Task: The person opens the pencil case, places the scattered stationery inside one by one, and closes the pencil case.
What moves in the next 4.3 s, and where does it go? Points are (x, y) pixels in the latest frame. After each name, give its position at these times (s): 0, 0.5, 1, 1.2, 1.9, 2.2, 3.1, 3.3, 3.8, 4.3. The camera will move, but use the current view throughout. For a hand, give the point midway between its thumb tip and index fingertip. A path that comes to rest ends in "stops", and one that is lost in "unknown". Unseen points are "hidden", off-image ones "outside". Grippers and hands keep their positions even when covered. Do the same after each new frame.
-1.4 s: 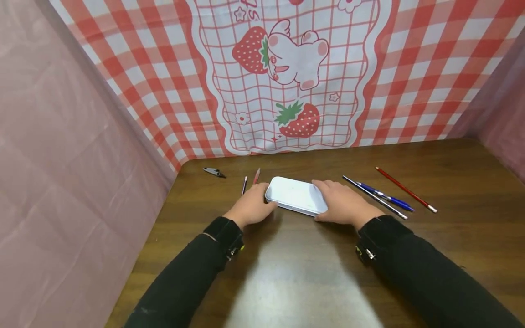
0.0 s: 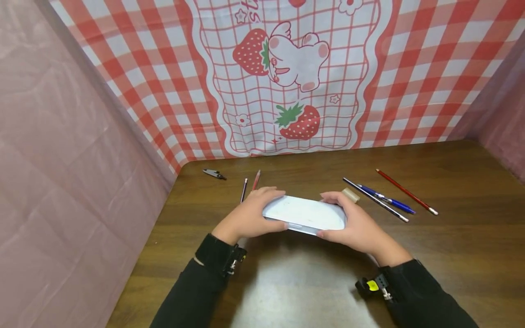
white pencil case: (304, 215) (315, 221) (316, 223) (319, 224) (315, 223) (314, 222) (312, 222) (311, 223) (310, 223) (317, 221)
left hand: (290, 208) (298, 216) (300, 219) (305, 222) (321, 233) (331, 237) (326, 235) (326, 235) (331, 230) (312, 219)
right hand: (323, 212) (341, 213) (341, 224) (343, 223) (343, 222) (341, 222) (336, 222) (336, 223) (334, 224) (339, 222)

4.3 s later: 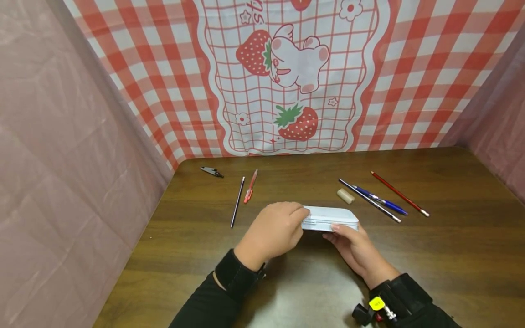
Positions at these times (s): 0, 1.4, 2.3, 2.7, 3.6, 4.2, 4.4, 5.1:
white pencil case: (313, 218) (310, 221) (299, 210) (297, 214) (299, 224) stops
left hand: (309, 216) (288, 204) (263, 189) (263, 193) (265, 197) (268, 206) stops
right hand: (335, 220) (339, 219) (331, 222) (329, 227) (330, 240) (330, 241) (331, 242) (328, 236)

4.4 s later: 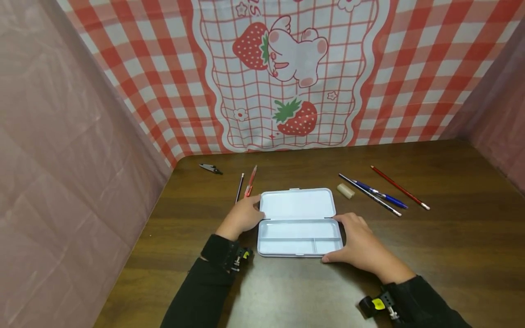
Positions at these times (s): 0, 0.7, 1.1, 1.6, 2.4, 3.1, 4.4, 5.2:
red translucent pen: (251, 181) (251, 181) (251, 181) (251, 181) (251, 181) (253, 176) (260, 175) (261, 168)
left hand: (268, 204) (267, 204) (267, 202) (269, 204) (252, 187) (256, 185) (262, 189) (262, 181)
right hand: (332, 237) (329, 232) stops

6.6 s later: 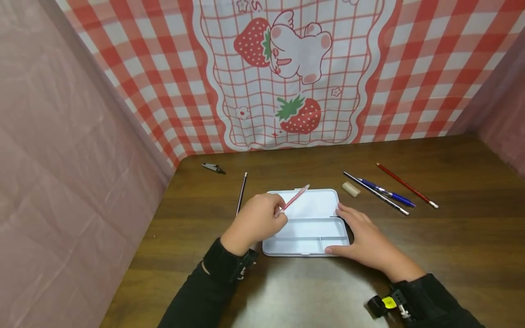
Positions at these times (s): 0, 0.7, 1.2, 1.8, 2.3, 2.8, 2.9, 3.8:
red translucent pen: (291, 201) (301, 222) (302, 231) (299, 236) (298, 237) stops
left hand: (288, 212) (295, 222) (295, 230) (293, 234) (294, 233) (272, 204) (267, 201) (243, 197)

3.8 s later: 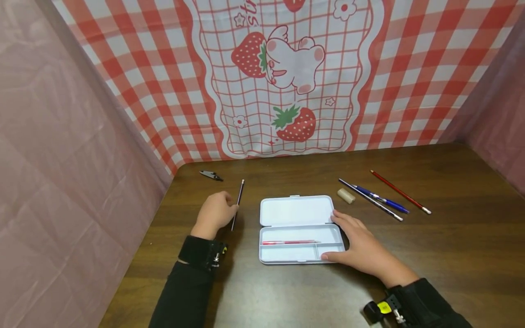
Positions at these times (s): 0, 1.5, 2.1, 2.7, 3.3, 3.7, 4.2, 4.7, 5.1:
dark pencil with white eraser: (238, 204) (245, 199) (267, 196) (291, 217) (303, 229) (304, 237) stops
left hand: (240, 203) (237, 216) (255, 211) (274, 224) (283, 231) (285, 235) (290, 236) stops

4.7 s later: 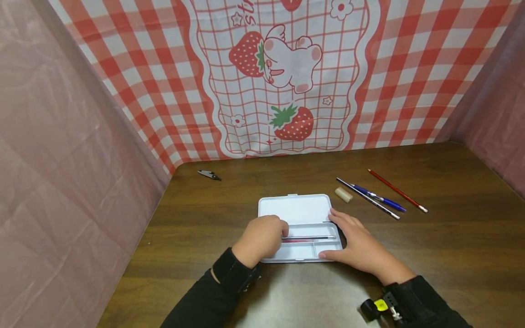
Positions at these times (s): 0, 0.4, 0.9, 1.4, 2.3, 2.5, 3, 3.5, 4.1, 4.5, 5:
small gray and black drawing compass: (209, 174) (209, 174) (209, 174) (209, 174) (209, 174) (209, 174) (220, 177) (221, 179) (219, 174) (238, 185) (252, 185)
left hand: (288, 235) (289, 235) (288, 233) (252, 208) (220, 177) (220, 177) (220, 178) (218, 185) (218, 179) (236, 186) (254, 188)

